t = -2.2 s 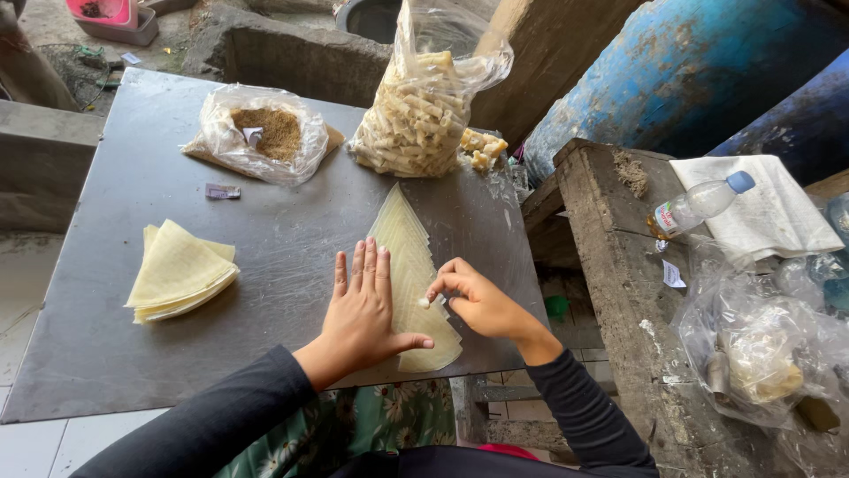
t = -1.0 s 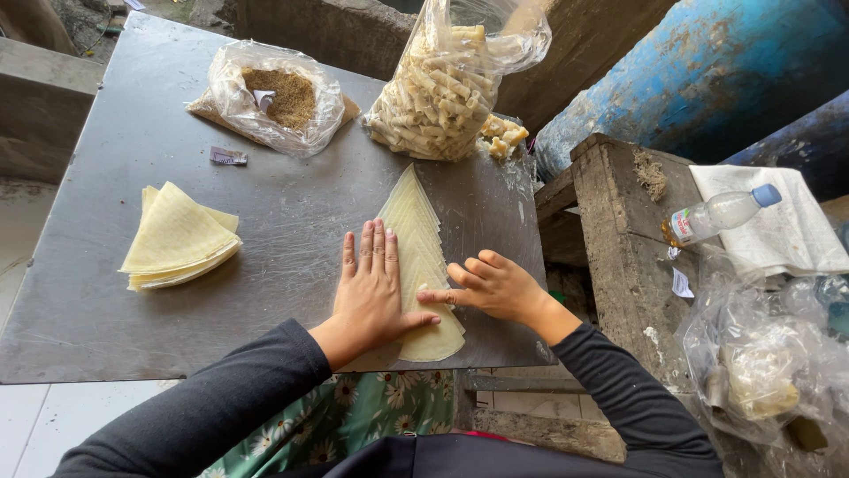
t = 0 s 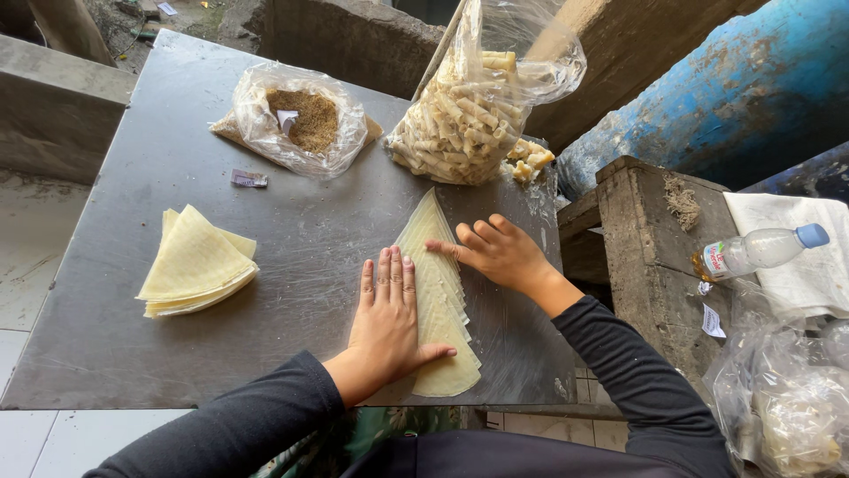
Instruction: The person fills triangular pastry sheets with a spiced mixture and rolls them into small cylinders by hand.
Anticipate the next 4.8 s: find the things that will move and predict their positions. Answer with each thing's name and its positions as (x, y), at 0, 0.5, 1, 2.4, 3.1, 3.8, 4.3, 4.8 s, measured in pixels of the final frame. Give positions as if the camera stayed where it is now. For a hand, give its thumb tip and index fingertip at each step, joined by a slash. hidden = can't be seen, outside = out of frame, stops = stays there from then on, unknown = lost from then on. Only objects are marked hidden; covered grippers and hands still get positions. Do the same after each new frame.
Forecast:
right hand: (469, 244)/(429, 238) (564, 201)/(545, 166) (562, 216)/(544, 197) (468, 218)/(428, 209) (565, 203)/(550, 175) (480, 231)/(445, 215) (476, 229)/(436, 218) (464, 202)/(433, 188)

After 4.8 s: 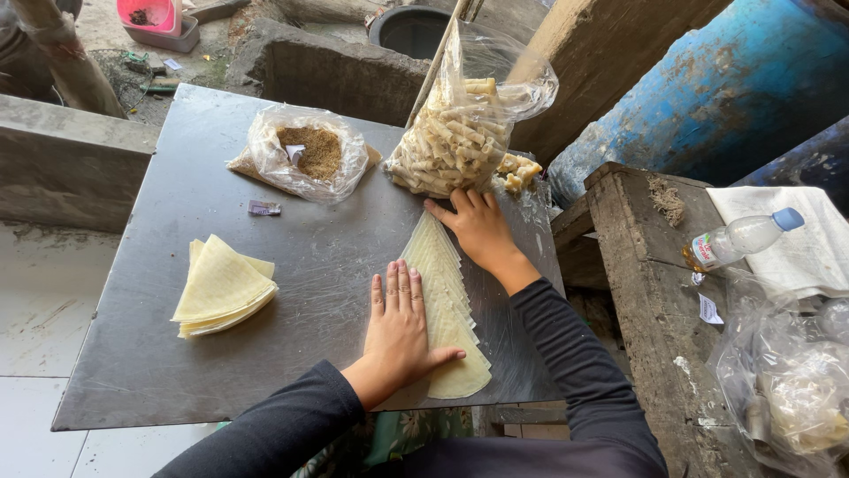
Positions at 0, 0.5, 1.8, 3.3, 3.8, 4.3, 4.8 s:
stack of triangular pastry sheets: (223, 287) (223, 287) (223, 287) (529, 332) (526, 321) stops
triangular pastry sheet: hidden hidden (457, 355) (457, 355) (429, 359) (452, 332) (475, 279)
left hand: (464, 351)/(410, 270) (463, 351)/(411, 270) (420, 305)/(389, 250) (533, 342)/(559, 270) (413, 403)/(423, 360) (402, 392)/(425, 363) (414, 390)/(427, 360)
right hand: (457, 215)/(428, 204) (487, 224)/(466, 211) (572, 383)/(587, 352) (544, 458)/(559, 435) (444, 408)/(447, 370) (468, 353)/(478, 318) (494, 277)/(506, 244)

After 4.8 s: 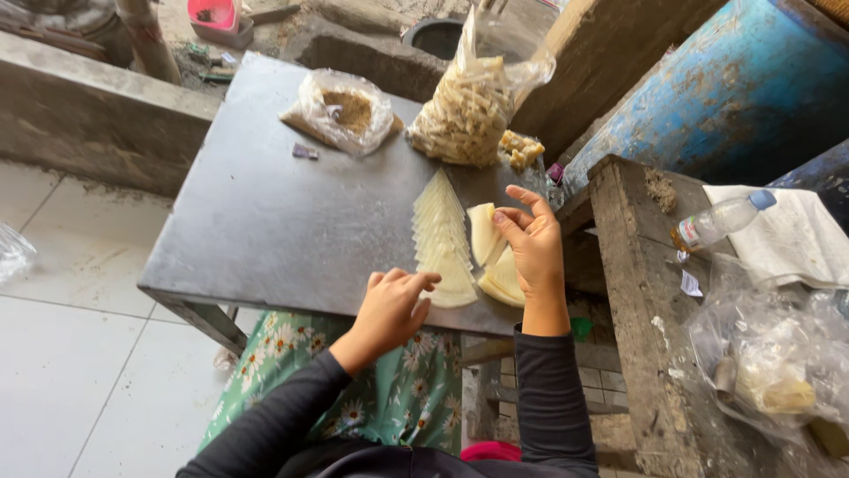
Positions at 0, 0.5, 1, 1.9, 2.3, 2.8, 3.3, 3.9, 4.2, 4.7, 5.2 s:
plastic bag of spiced filling: (341, 113) (341, 113) (341, 113) (362, 106) (370, 103) (357, 100) (332, 76) stops
small purple-white scoop: (333, 112) (333, 112) (341, 113) (390, 93) (395, 101) (397, 81) (360, 100) (370, 98) (382, 138) (350, 212) (351, 165)
triangular pastry sheet: (483, 232) (358, 215) (364, 227) stops
left hand: (425, 302)/(437, 278) (315, 232)/(317, 207) (315, 209)/(310, 176) (349, 84)/(307, 57) (353, 81)/(337, 52) (326, 98)/(305, 77) (341, 151)/(317, 109) (339, 234)/(325, 194) (332, 227)/(324, 194) stops
right hand: (497, 216)/(509, 190) (356, 191)/(352, 164) (348, 102)/(337, 82) (397, 89)/(399, 71) (396, 102)/(398, 85) (401, 80)/(404, 74) (366, 92)/(356, 78) (377, 97)/(383, 78) (394, 144)/(398, 121) (369, 215)/(352, 194) (369, 227)/(352, 202)

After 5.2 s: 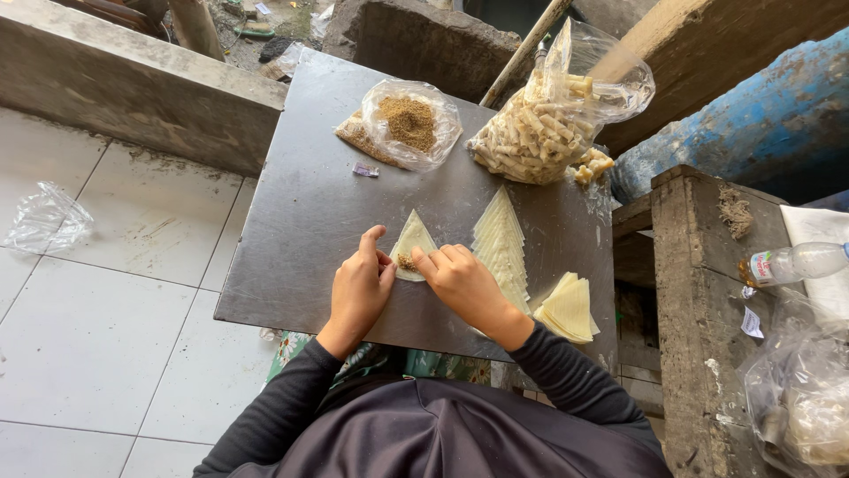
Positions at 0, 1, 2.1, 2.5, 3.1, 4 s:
small purple-white scoop: (420, 211) (428, 117) stops
left hand: (392, 264)/(381, 229) (412, 256)/(405, 223) (414, 262)/(413, 227) (403, 276)/(423, 242) (412, 251)/(417, 228) (422, 249)/(407, 219)
right hand: (431, 271)/(416, 247) (439, 150)/(448, 131) (426, 270)/(434, 243) (424, 279)/(438, 236) (424, 257)/(431, 214) (425, 247)/(438, 210)

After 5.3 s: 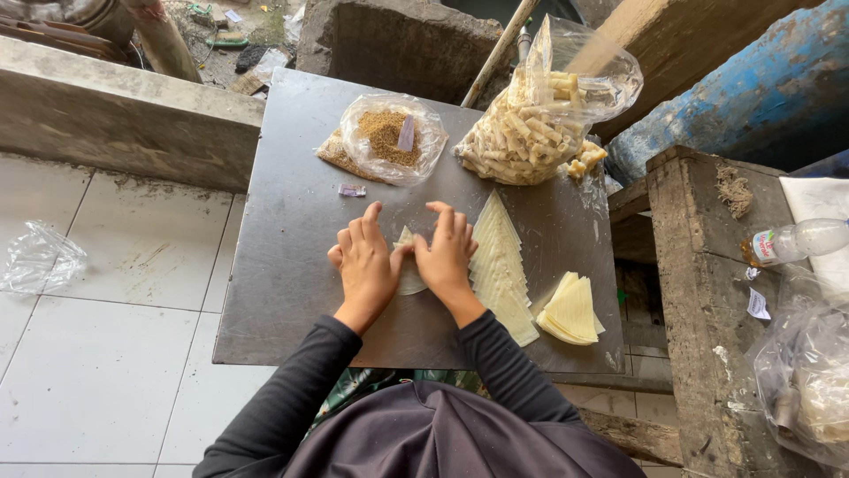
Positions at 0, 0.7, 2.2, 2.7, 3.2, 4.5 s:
small purple-white scoop: (406, 133) (406, 133) (407, 120) (408, 128) (441, 186) (442, 178)
triangular pastry sheet: (406, 244) (417, 207) hidden hidden hidden hidden
left hand: (407, 248)/(374, 205) (401, 277)/(369, 226) (392, 284)/(373, 242) (391, 283)/(372, 244) (391, 286)/(370, 247) (383, 284)/(372, 251)
right hand: (414, 238)/(432, 207) (425, 205)/(425, 178) (418, 120)/(412, 95) (422, 131)/(421, 104) (457, 193)/(457, 162) (463, 173)/(457, 149)

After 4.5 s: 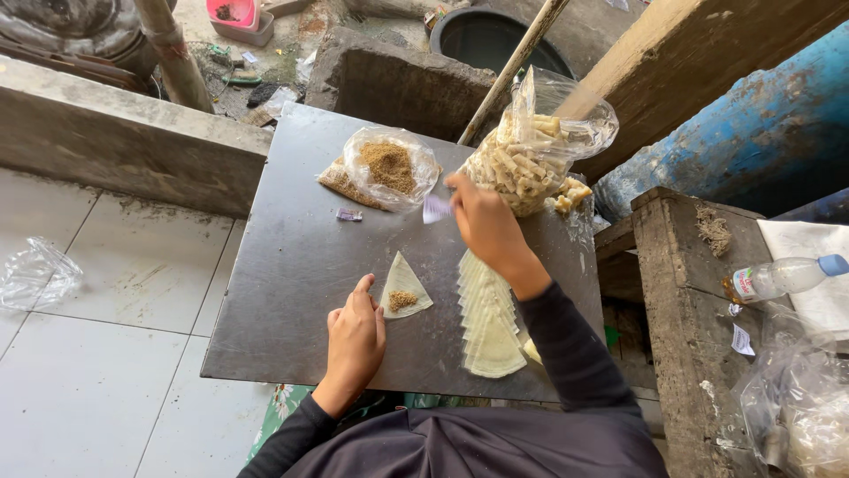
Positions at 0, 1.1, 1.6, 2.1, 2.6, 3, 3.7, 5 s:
small purple-white scoop: (436, 208) (408, 161) stops
triangular pastry sheet: (403, 289) (410, 287) (411, 286) (406, 279) (406, 272) (403, 263) (409, 271) (410, 269)
left hand: (379, 308)/(369, 276) (402, 299)/(398, 264) (404, 302)/(404, 269) (405, 317)/(407, 273) (403, 295)/(407, 268) (407, 282)/(398, 251) (407, 291)/(410, 266) (405, 281)/(398, 260)
right hand: (456, 205)/(451, 182) (431, 302)/(437, 277) (430, 300)/(434, 274) (412, 299)/(415, 273) (416, 304)/(416, 268) (412, 282)/(413, 252) (418, 292)/(418, 265) (418, 281)/(429, 258)

